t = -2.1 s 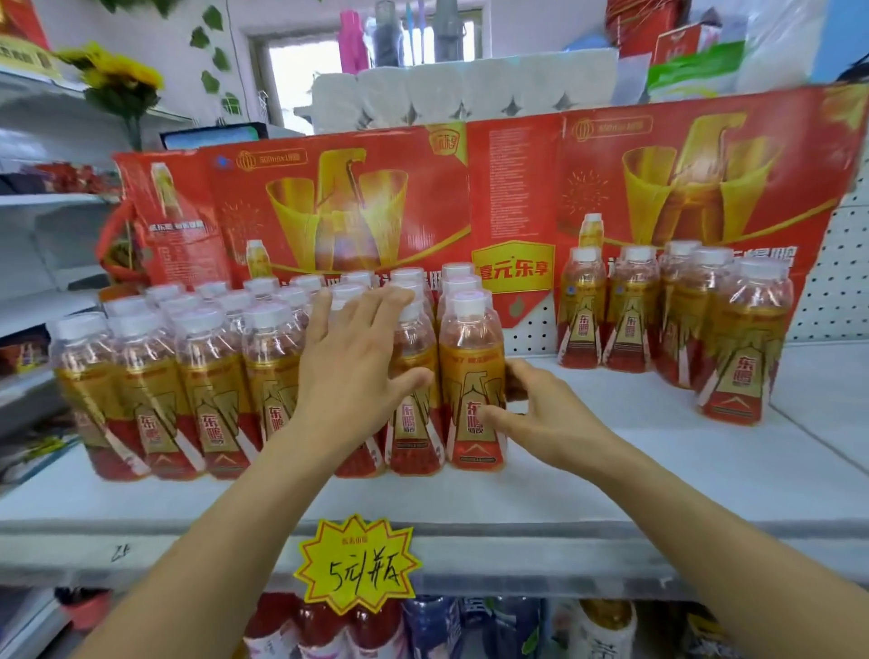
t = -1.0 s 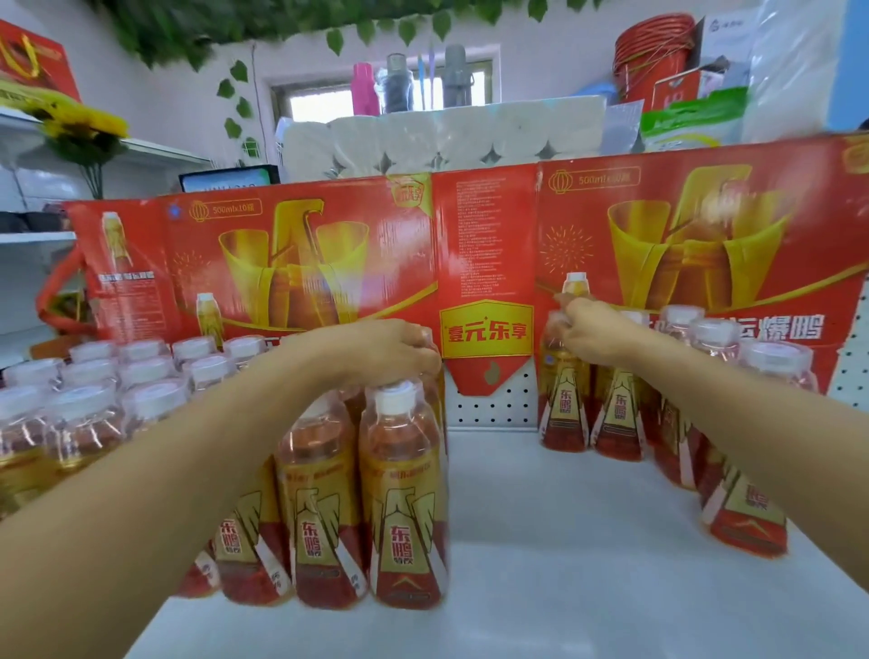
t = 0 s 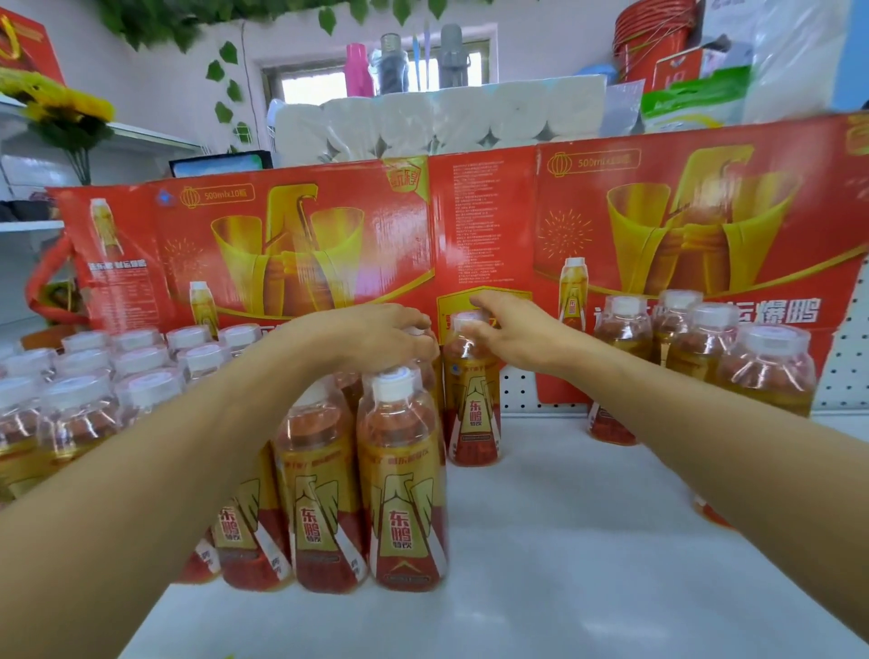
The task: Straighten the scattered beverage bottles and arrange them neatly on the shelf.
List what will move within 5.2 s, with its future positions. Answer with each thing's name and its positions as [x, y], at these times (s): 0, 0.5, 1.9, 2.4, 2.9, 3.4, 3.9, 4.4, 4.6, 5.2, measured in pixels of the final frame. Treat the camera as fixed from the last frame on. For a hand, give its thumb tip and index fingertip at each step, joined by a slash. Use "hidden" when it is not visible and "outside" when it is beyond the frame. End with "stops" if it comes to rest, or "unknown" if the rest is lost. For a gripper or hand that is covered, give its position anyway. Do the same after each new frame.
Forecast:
gold and red drink bottle: [471, 390] [468, 327] stops
gold and red drink bottle: [621, 360] [632, 371] [544, 399] [549, 397] [541, 401] stops
gold and red drink bottle: [760, 380] [774, 436] [657, 442] [655, 441] [533, 439] [477, 431] stops
gold and red drink bottle: [702, 347] [702, 347] [702, 347] [702, 347] [702, 347] [702, 347] [706, 393] [655, 432] [570, 469] [481, 484]
left hand: [445, 343]/[439, 318] [654, 301]/[631, 262] [560, 324]/[542, 301] [578, 337]/[547, 289] [471, 367]/[443, 346] [453, 354]/[440, 347] [463, 371]/[437, 336] [442, 460]/[412, 360] [438, 464]/[407, 366] [441, 467]/[416, 351]
right hand: [460, 322]/[470, 298] [683, 332]/[683, 306] [623, 349]/[616, 318] [629, 374]/[634, 308] [523, 437]/[537, 381] [470, 429]/[481, 370] [668, 381]/[759, 340] [626, 445]/[661, 394] [555, 490]/[568, 442] [477, 511]/[486, 446]

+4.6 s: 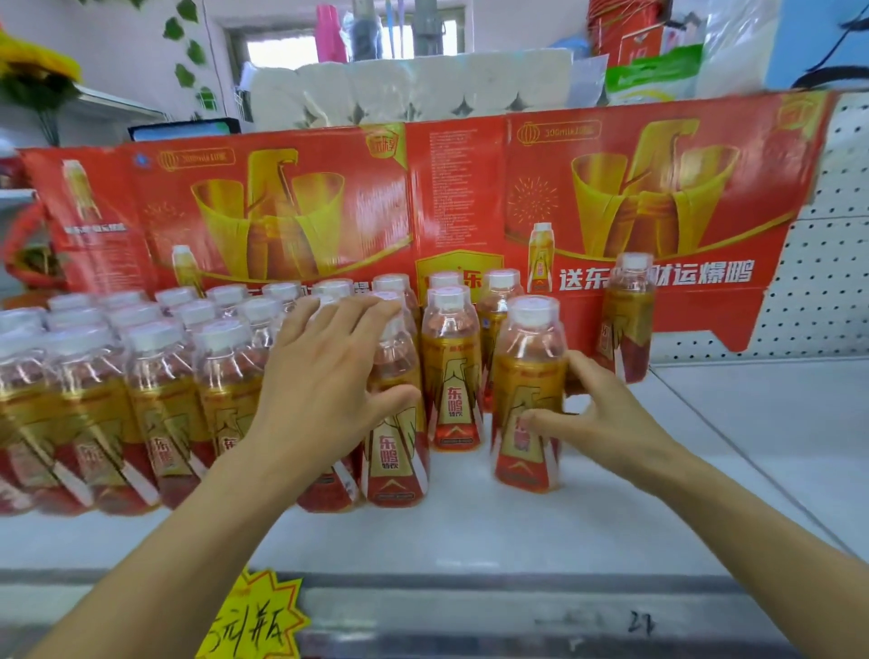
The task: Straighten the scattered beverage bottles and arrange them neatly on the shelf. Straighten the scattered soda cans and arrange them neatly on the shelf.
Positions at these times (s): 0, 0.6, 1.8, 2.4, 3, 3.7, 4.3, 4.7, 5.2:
gold and red drink bottle: [530, 394] [453, 407] [485, 402] [469, 410] [465, 412] [460, 412] [460, 412] [460, 412] hidden
gold and red drink bottle: [627, 318] [627, 318] [627, 318] [617, 328] [558, 396] [531, 404] [508, 390] [508, 390] hidden
left hand: [417, 394]/[389, 312] [420, 393]/[397, 297] [507, 327]/[483, 292] [502, 339]/[480, 294] [506, 343]/[478, 289] [507, 380]/[478, 285] [795, 474]/[712, 370] outside outside
right hand: [518, 416]/[530, 377] [451, 430]/[459, 381] [572, 311]/[570, 311] [594, 335]/[624, 323] [552, 417]/[553, 370] [518, 432]/[525, 379] [812, 463]/[788, 384] outside outside

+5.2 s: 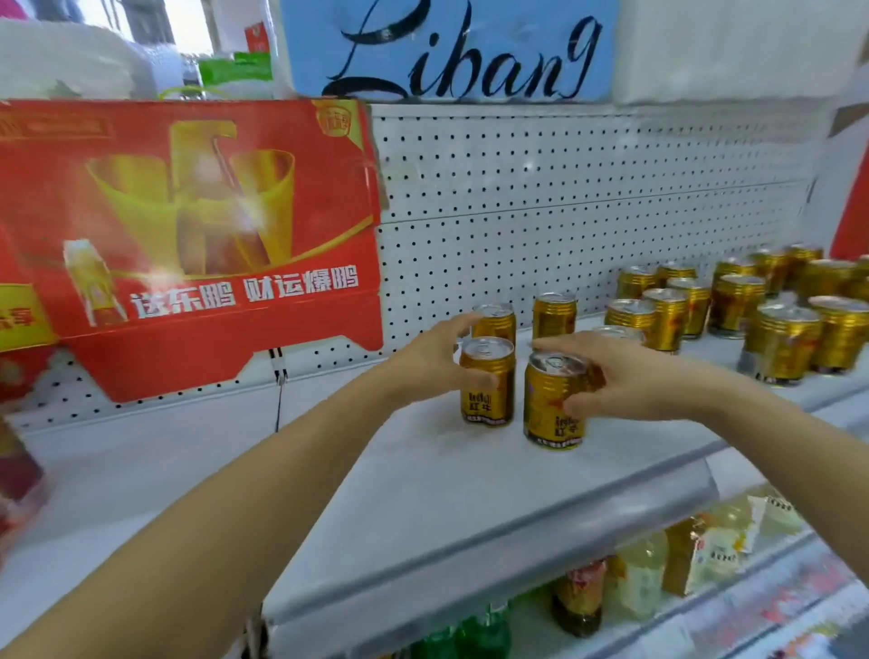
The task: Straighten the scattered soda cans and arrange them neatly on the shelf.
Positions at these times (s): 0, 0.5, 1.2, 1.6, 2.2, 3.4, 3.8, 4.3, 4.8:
gold Red Bull can: [487, 380] [403, 379] [375, 393] [384, 390] stops
gold Red Bull can: [555, 399] [487, 377] [442, 381] [444, 384] [444, 381] [441, 373] stops
gold Red Bull can: [493, 322] [493, 322] [493, 322] [492, 338] [509, 363] stops
gold Red Bull can: [618, 337] [618, 337] [618, 337] [618, 337] [618, 337] [580, 355] [570, 352] stops
gold Red Bull can: [630, 319] [630, 319] [630, 319] [630, 319] [630, 319] [630, 319] [630, 319] [630, 339] [616, 343]
left hand: [501, 381]/[485, 314] [423, 379]/[411, 338] [394, 392]/[371, 341] [464, 381]/[452, 332] [462, 376]/[450, 335] [526, 356]/[521, 327] [529, 359]/[522, 329] [579, 338]/[572, 308] [582, 337]/[571, 306]
right hand: [561, 405]/[529, 339] [475, 379]/[461, 325] [435, 382]/[414, 327] [482, 328]/[469, 296] [510, 359]/[476, 333] [568, 348]/[543, 323] [594, 308]/[571, 280] [625, 322]/[607, 312] [607, 327]/[590, 309]

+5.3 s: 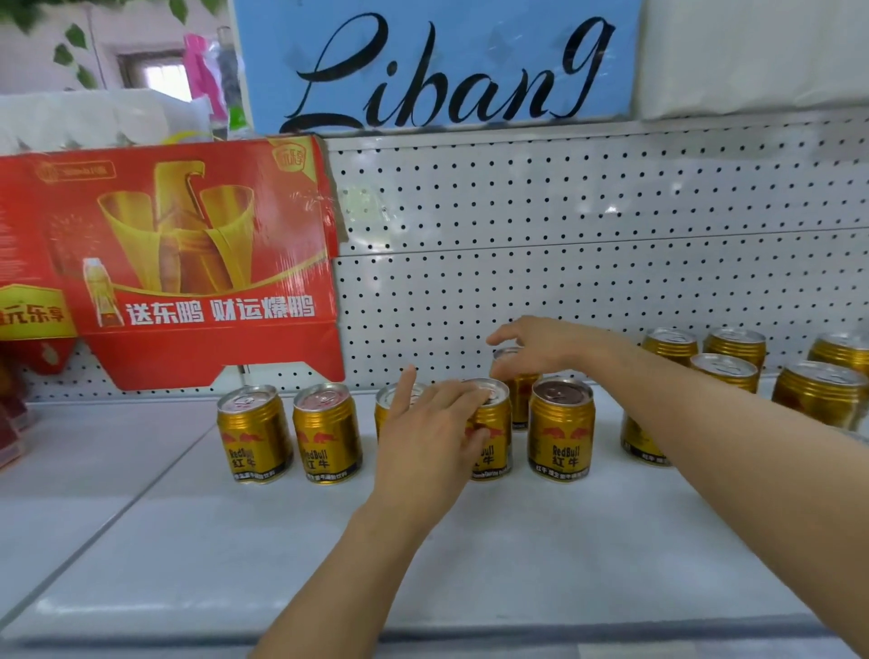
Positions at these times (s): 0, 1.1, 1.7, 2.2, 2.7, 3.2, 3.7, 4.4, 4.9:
gold Red Bull can: [515, 387] [311, 468] [236, 500] [238, 487] [213, 482] stops
gold Red Bull can: [644, 438] [644, 438] [644, 438] [644, 438] [644, 438] [644, 438] [673, 441] [393, 499] [324, 496]
gold Red Bull can: [827, 483] [827, 483] [827, 483] [827, 483] [827, 483] [827, 483] [817, 502] [543, 510] [409, 507]
left hand: [487, 436]/[485, 393] [320, 526]/[302, 433] [191, 566]/[189, 446] [191, 546]/[199, 442] [477, 568]/[467, 468] [689, 409]/[666, 356] [720, 432]/[679, 384] [417, 501]/[396, 414] [329, 495]/[330, 418]
right hand: [488, 372]/[486, 339] [220, 441]/[292, 403] [241, 528]/[215, 450] [236, 524]/[243, 444] [560, 533]/[569, 472] [832, 486]/[822, 395] [808, 487]/[807, 411] [514, 492]/[518, 437] [372, 495]/[391, 435]

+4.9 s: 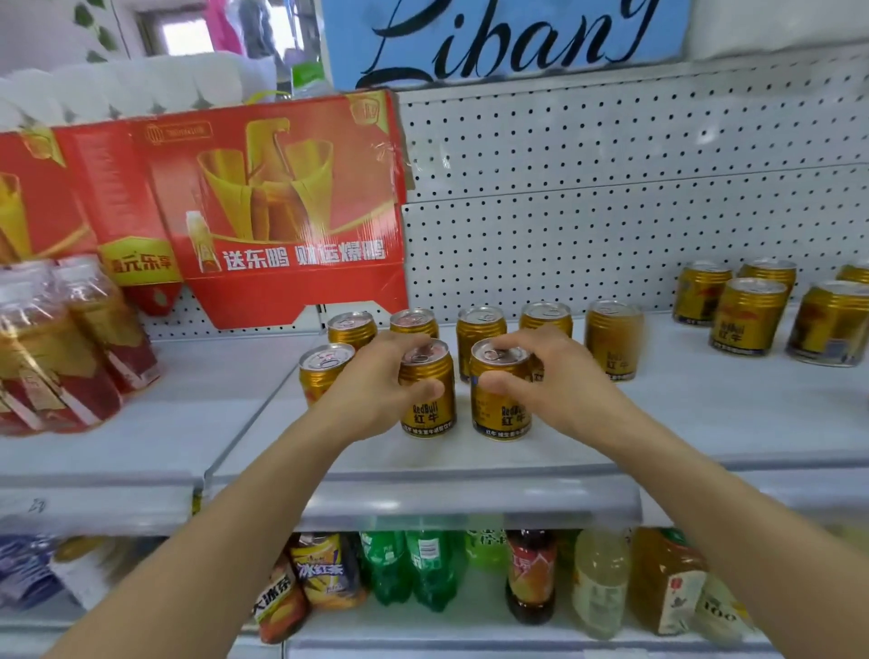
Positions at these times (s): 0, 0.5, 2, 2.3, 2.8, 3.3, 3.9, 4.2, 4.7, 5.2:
gold Red Bull can: [426, 389] [417, 387] [417, 385] [419, 385] [405, 379] stops
gold Red Bull can: [501, 389] [487, 384] [486, 382] [484, 381] [478, 364] stops
gold Red Bull can: [748, 317] [748, 317] [748, 317] [748, 317] [748, 317] [757, 315] [743, 333] [745, 345] [598, 369] [574, 379]
gold Red Bull can: outside outside outside outside outside outside outside [857, 376] [691, 374] [643, 379]
left hand: [441, 379]/[432, 327] [420, 375]/[409, 318] [420, 392]/[426, 333] [432, 391]/[425, 335] [713, 389]/[687, 324] [785, 317]/[762, 262] [801, 322]/[759, 290] [805, 326]/[740, 281] [647, 349]/[598, 299] [606, 363]/[567, 311]
right hand: [481, 373]/[487, 334] [481, 385]/[479, 330] [480, 378]/[465, 339] [481, 385]/[466, 336] [730, 370]/[722, 332] outside outside outside [710, 351]/[694, 316] [647, 360]/[636, 322]

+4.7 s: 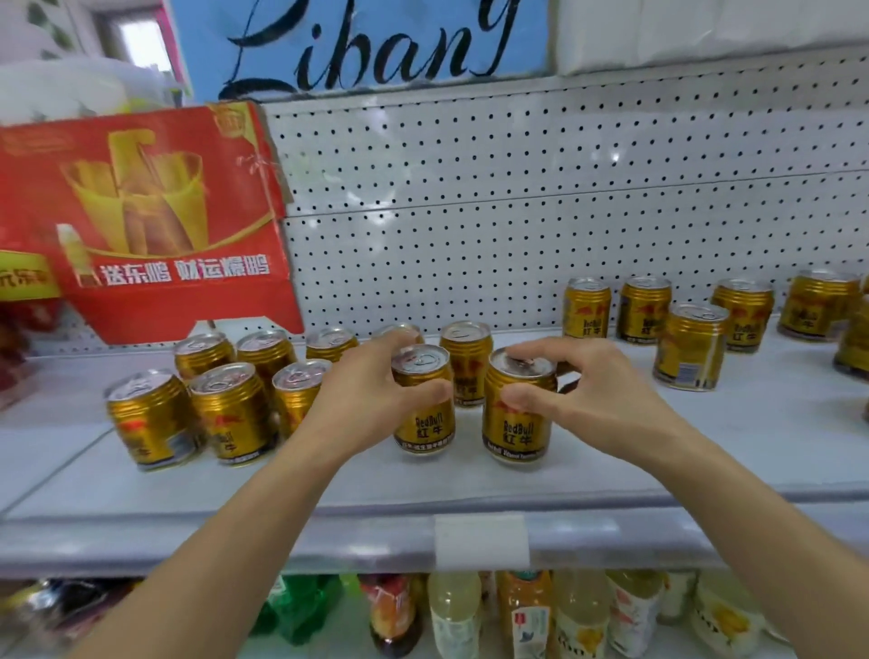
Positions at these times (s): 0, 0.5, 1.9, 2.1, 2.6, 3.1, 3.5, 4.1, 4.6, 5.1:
gold Red Bull can: [466, 360] [466, 360] [466, 360] [466, 360] [475, 354] [475, 351] [479, 348] [492, 374] stops
gold Red Bull can: [422, 399] [401, 410] [408, 422] stops
gold Red Bull can: [517, 405] [472, 409] stops
gold Red Bull can: [691, 345] [691, 345] [691, 345] [684, 350] [611, 360] [547, 363] [542, 364] stops
gold Red Bull can: [587, 308] [587, 308] [587, 308] [587, 308] [587, 308] [587, 308] [587, 308] [586, 314] [613, 352] [614, 359]
left hand: [453, 382]/[423, 326] [419, 396]/[399, 338] [461, 327]/[459, 307] [494, 305]/[492, 288] [494, 347]/[495, 315] [493, 343]/[492, 312] [499, 337]/[497, 310] [567, 337]/[570, 307] [563, 339]/[566, 306] [570, 341]/[572, 298]
right hand: [504, 387]/[503, 347] [453, 394]/[459, 351] [546, 319]/[536, 293] [661, 314]/[665, 290] [609, 343]/[598, 313] [553, 349]/[526, 314] [547, 351]/[519, 314] [581, 299]/[572, 289] [601, 332]/[591, 304] [608, 345]/[595, 301]

